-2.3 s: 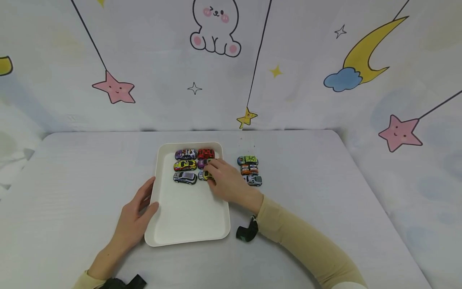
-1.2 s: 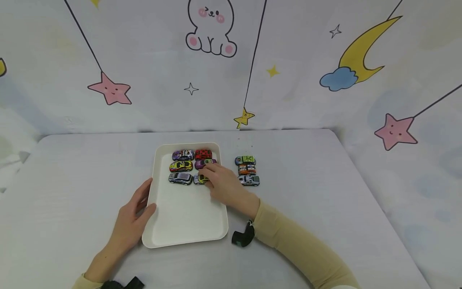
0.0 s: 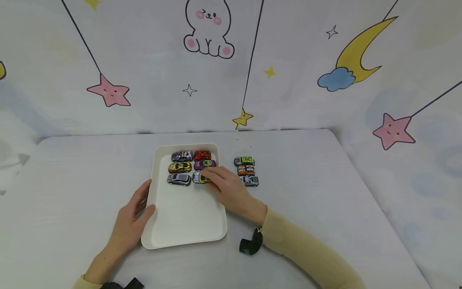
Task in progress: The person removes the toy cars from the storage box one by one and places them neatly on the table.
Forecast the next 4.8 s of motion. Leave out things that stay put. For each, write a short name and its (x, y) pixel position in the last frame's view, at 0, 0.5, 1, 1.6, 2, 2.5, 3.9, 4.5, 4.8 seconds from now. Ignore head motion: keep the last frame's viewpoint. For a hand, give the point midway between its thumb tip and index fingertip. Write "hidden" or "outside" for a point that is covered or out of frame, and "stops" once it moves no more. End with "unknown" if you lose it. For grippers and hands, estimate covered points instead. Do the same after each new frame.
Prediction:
yellow and white toy car: (202, 177) (219, 174) (246, 168) (263, 166) (266, 164) (266, 162) hidden (265, 160) (265, 160)
right hand: (204, 179) (221, 177) (247, 170) (265, 167) (268, 165) (267, 161) (259, 165) (220, 187) (205, 182)

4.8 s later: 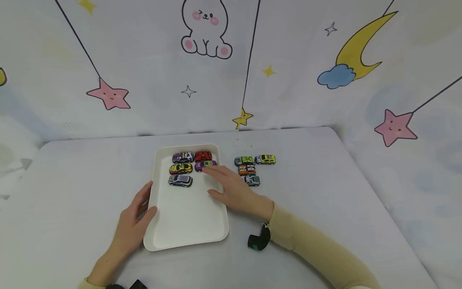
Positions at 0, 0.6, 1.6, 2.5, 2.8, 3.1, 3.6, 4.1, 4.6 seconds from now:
purple and green toy car: (206, 165) (204, 167) (205, 169) (205, 173) (204, 173) (203, 169) (220, 167) (247, 168) (253, 168)
right hand: (206, 182) (205, 169) (205, 169) (204, 173) (204, 171) (204, 169) (221, 168) (247, 167) (254, 167)

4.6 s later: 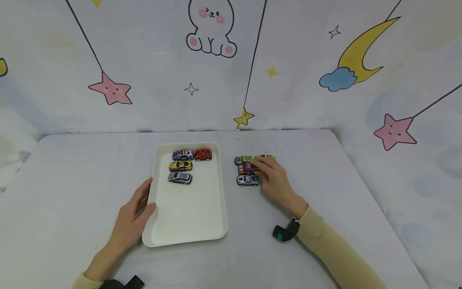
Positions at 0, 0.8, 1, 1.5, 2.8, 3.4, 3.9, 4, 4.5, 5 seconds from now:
purple and green toy car: (253, 167) (264, 167) stops
right hand: (255, 167) (265, 167) (267, 169) (267, 170) (272, 167) (265, 169) (237, 172) (229, 172) (203, 168) (201, 157)

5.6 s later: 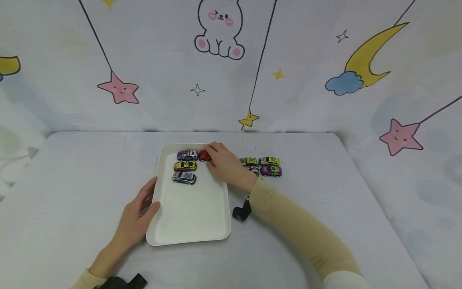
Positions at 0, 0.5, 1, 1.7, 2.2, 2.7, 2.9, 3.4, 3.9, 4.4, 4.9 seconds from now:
red toy car: (206, 156) (208, 158) (208, 161) (207, 160) (212, 165) (230, 171) (235, 173) (251, 175) (268, 179) (272, 180) (273, 181)
right hand: (206, 155) (206, 157) (206, 160) (204, 160) (212, 167) (232, 173) (236, 176) (254, 178) (270, 181) (274, 182) (274, 182)

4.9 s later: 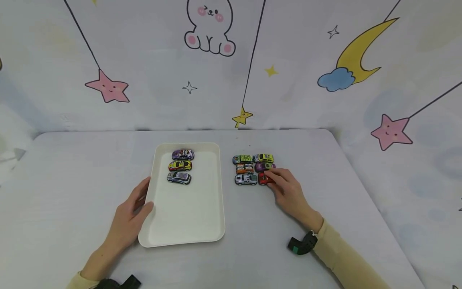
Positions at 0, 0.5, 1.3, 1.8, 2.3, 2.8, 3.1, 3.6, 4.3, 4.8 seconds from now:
right hand: (268, 179) (268, 178) (269, 178) (267, 178) (238, 186) (200, 190) (182, 185) (179, 178) (183, 182) (188, 189)

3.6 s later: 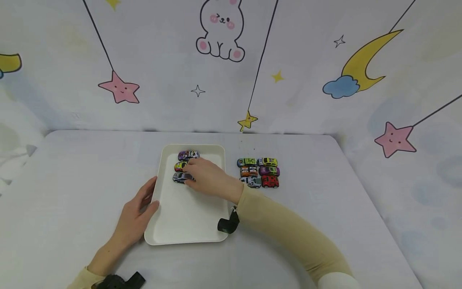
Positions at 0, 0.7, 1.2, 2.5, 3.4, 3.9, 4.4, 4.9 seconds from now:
silver and lilac toy car: (184, 178) (186, 179) (189, 186) (193, 191) (194, 188) (193, 185) (233, 170) (284, 161)
right hand: (185, 179) (189, 182) (193, 189) (197, 192) (197, 189) (198, 186) (238, 170) (290, 160)

